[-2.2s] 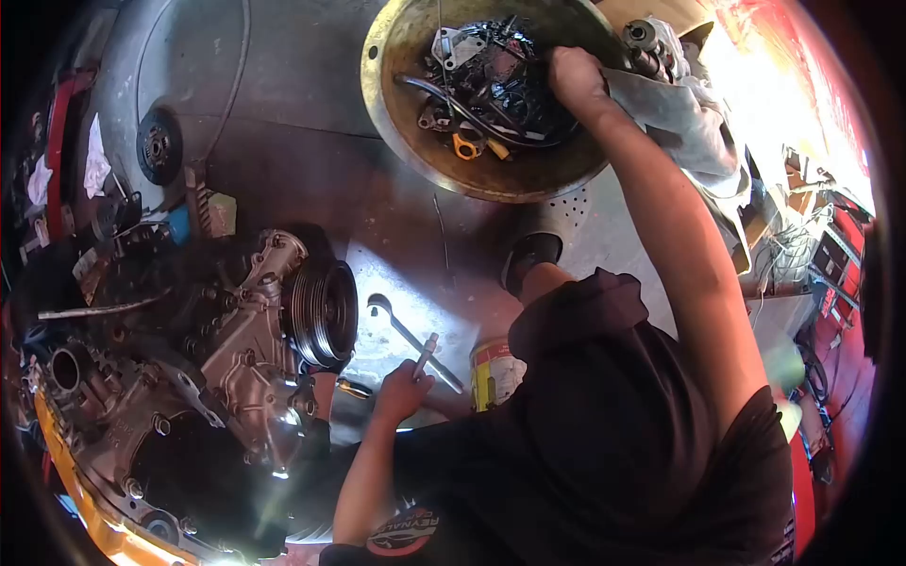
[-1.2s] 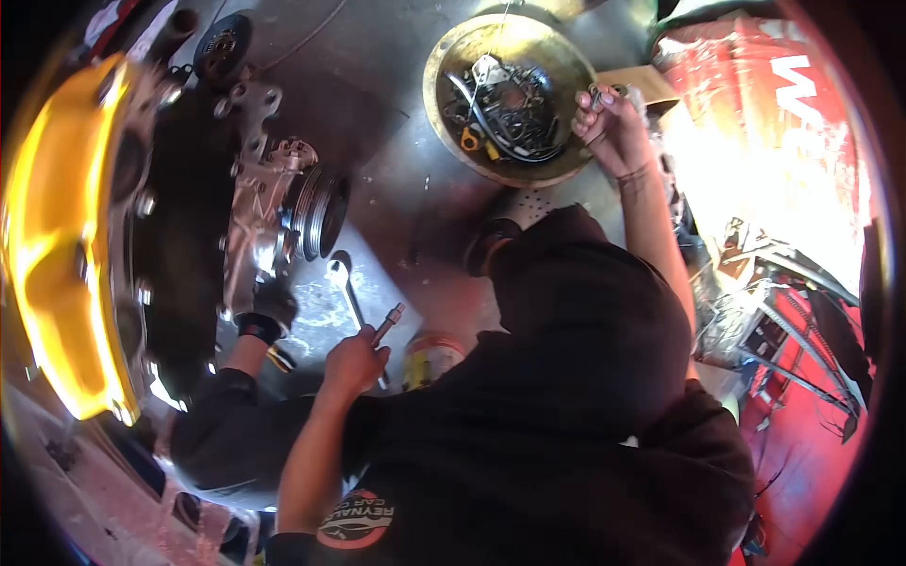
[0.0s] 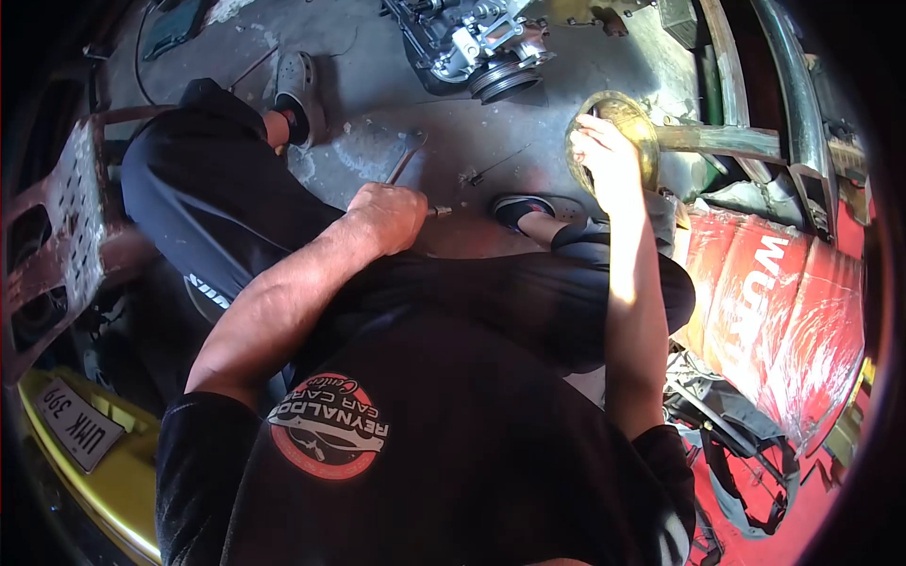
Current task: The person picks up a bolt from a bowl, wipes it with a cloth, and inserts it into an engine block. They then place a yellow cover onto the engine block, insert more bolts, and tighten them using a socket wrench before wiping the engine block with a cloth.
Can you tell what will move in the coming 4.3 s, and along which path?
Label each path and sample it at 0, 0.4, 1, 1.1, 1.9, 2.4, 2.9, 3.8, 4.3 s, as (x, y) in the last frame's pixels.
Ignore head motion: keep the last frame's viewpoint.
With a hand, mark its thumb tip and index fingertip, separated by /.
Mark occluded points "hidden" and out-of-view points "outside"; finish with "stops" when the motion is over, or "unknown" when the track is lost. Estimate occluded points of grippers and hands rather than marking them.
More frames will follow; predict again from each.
metal socket extension: (436, 211) (437, 207) (429, 194) (436, 190) hidden hidden hidden hidden hidden
small dark bolt: hidden hidden hidden hidden (523, 69) (520, 66) (519, 51) (506, 55) hidden
left hand: (405, 223)/(404, 212) (409, 216)/(408, 209) (408, 203)/(401, 196) (411, 201)/(406, 193) (390, 210)/(394, 200) (375, 234)/(388, 212) (392, 236)/(394, 220) (384, 227)/(393, 216) (384, 228)/(392, 220)
right hand: (577, 136)/(576, 120) (671, 166)/(670, 156) (660, 230)/(659, 235) (667, 230)/(665, 237) (525, 77)/(528, 74) (529, 66)/(525, 66) (529, 60)/(523, 52) (513, 50)/(510, 54) (502, 57)/(512, 63)

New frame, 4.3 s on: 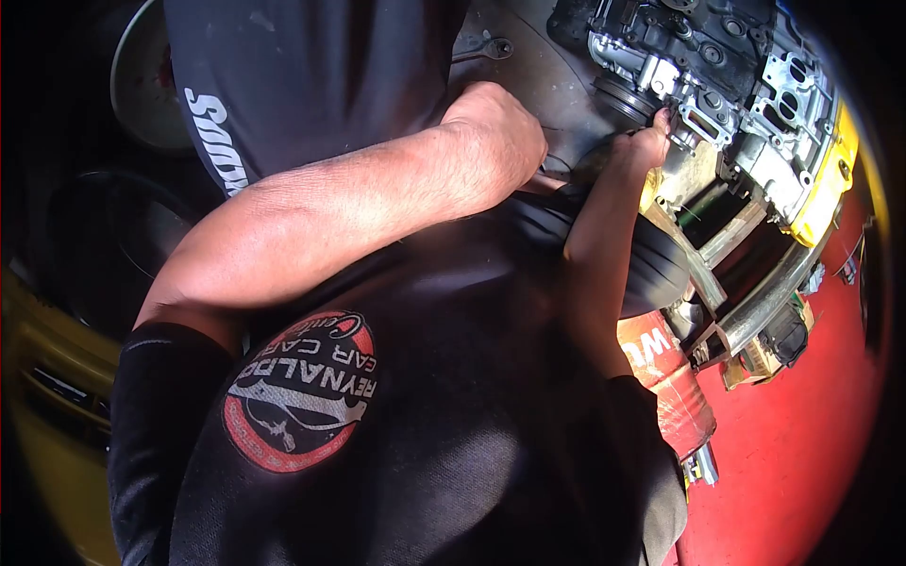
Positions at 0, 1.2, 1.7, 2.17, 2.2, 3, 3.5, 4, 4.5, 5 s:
metal socket extension: hidden hidden hidden hidden hidden hidden (509, 196) (538, 207) (506, 156) (491, 122)
left hand: (483, 163)/(490, 156) (487, 165)/(491, 158) (489, 175)/(491, 165) (515, 202)/(511, 190) (514, 201)/(511, 189) (506, 187)/(500, 184) (487, 192)/(495, 176) (521, 203)/(528, 190) (498, 155)/(501, 140) (490, 129)/(486, 110)
right hand: (662, 106)/(662, 116) (663, 107)/(662, 109) (661, 109)/(657, 106) (629, 131)/(623, 129) (620, 126)/(614, 124) (547, 108)/(547, 102) (582, 127)/(590, 117) (677, 335)/(685, 330) (644, 260)/(642, 256) (595, 206)/(591, 201)

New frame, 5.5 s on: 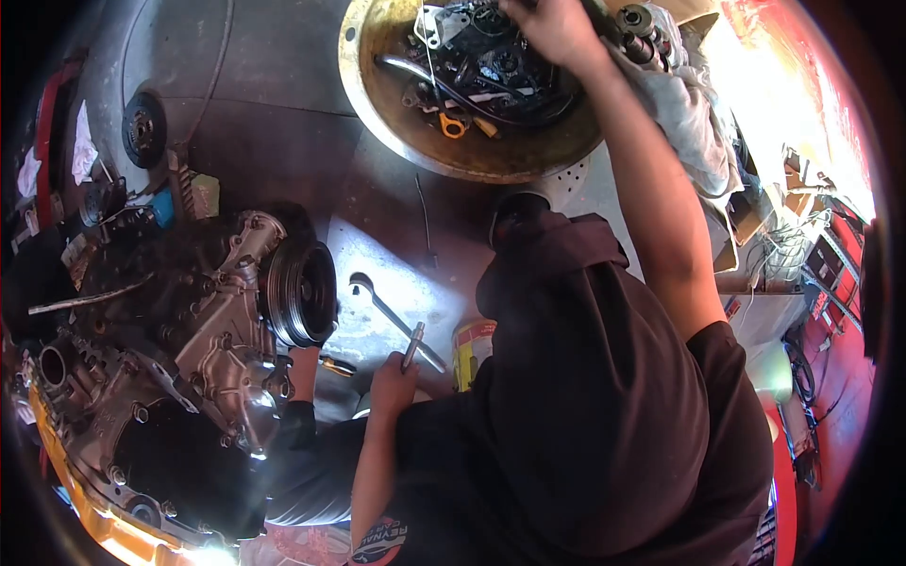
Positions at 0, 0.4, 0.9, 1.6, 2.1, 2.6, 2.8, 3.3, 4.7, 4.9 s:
metal socket extension: (412, 345) (390, 369) (349, 371) (355, 373) (354, 370) (352, 368) (350, 366) (352, 366) hidden (348, 364)
dipstick with yellow ring handle: (452, 125) (452, 125) (452, 125) (452, 125) (452, 125) (456, 133) (458, 137) (485, 128) hidden (517, 120)
curved black hose: (460, 99) (460, 99) (460, 99) (460, 99) (437, 79) (436, 100) (433, 98) (448, 85) hidden (423, 70)
left hand: (416, 365)/(404, 365) (390, 393)/(380, 389) (343, 399)/(333, 395) (351, 396)/(339, 390) unknown
right hand: (509, 3)/outside outside outside (494, 102)/(500, 79) (473, 94)/(477, 67) (475, 131)/(471, 102) (481, 145)/(480, 110) (500, 136)/(498, 99) unknown

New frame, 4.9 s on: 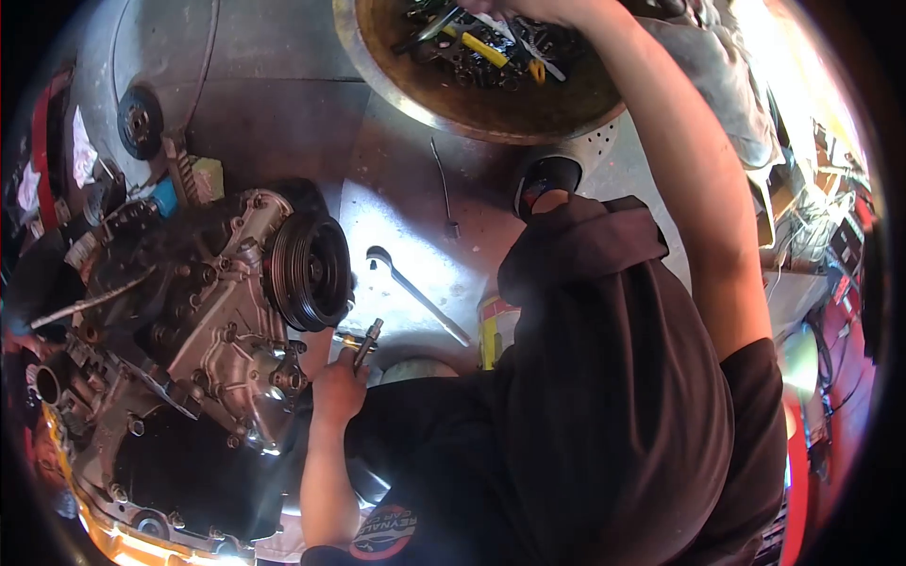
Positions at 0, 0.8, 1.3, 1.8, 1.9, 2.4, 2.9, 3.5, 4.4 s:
right hand: outside (560, 43)/(546, 20) (568, 36)/(565, 28) (499, 68)/(502, 49) (526, 43)/(535, 40) (467, 6)/outside (515, 81)/(511, 62) (545, 66)/(540, 54) (540, 49)/(527, 33)

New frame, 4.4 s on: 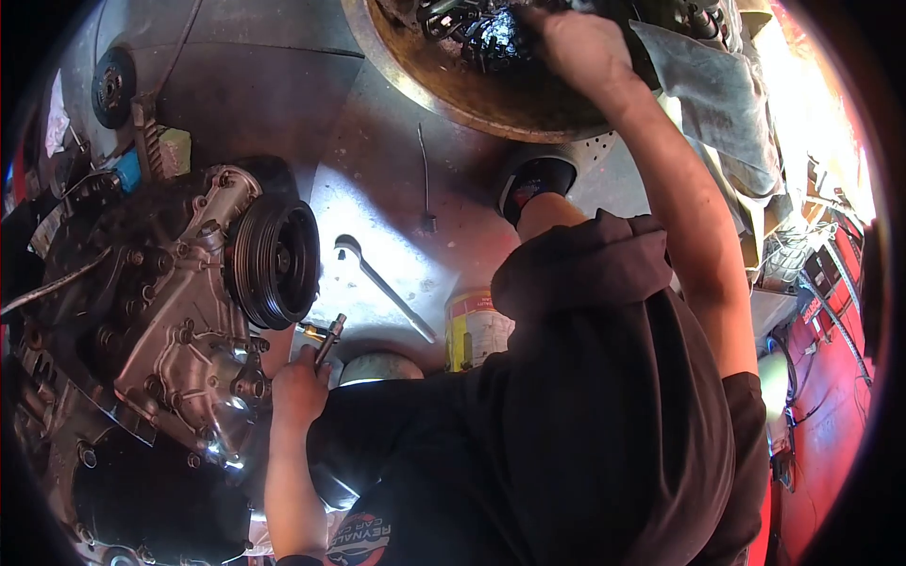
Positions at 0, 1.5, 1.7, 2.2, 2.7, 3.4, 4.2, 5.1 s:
right hand: (552, 45)/(540, 26) (521, 69)/(531, 58) (520, 83)/(517, 64) (526, 62)/(521, 46) (583, 21)/outside (482, 77)/(490, 35) (574, 61)/(575, 47) (557, 30)/(567, 18)

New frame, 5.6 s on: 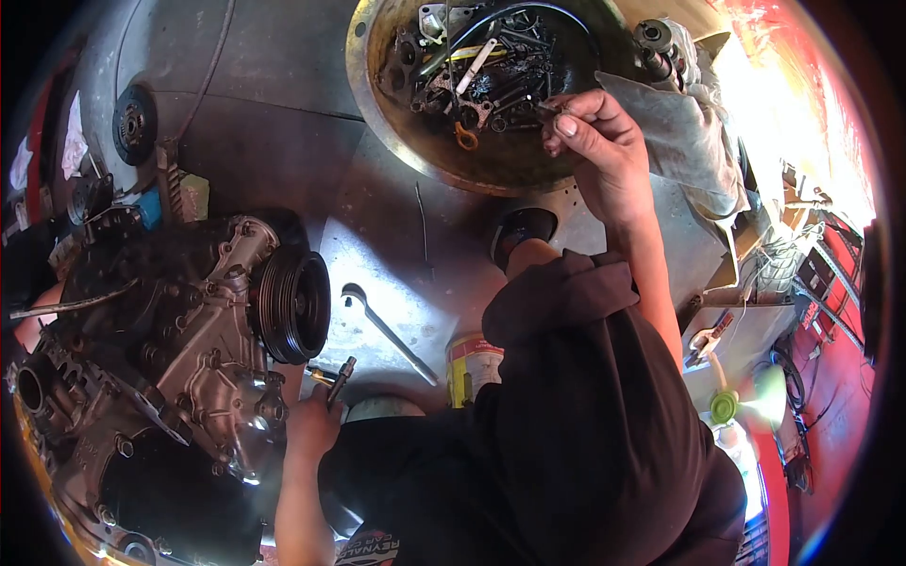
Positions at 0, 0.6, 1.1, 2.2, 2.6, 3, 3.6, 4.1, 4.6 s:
metal socket extension: (340, 381) (389, 377) (429, 300) (429, 300) (429, 300) hidden hidden hidden hidden
small dark bolt: (548, 109) hidden hidden hidden hidden hidden (388, 558) (378, 542) (369, 528)
grey cloth rag: (682, 137) (682, 137) (682, 137) (695, 185) (800, 307) hidden (360, 523) (363, 513) (356, 492)
left hand: (339, 405)/(324, 399) (388, 391)/(380, 391) (401, 338)/(390, 321) (430, 395)/(422, 374) (412, 379)/(404, 360) (426, 424)/(410, 392) outside/(362, 553) (338, 536)/(325, 540) (342, 522)/(338, 513)
right hand: (560, 123)/(565, 115) (708, 159)/(727, 164) (748, 156)/(750, 155) (709, 232)/(717, 214) (865, 303)/(862, 287) unknown

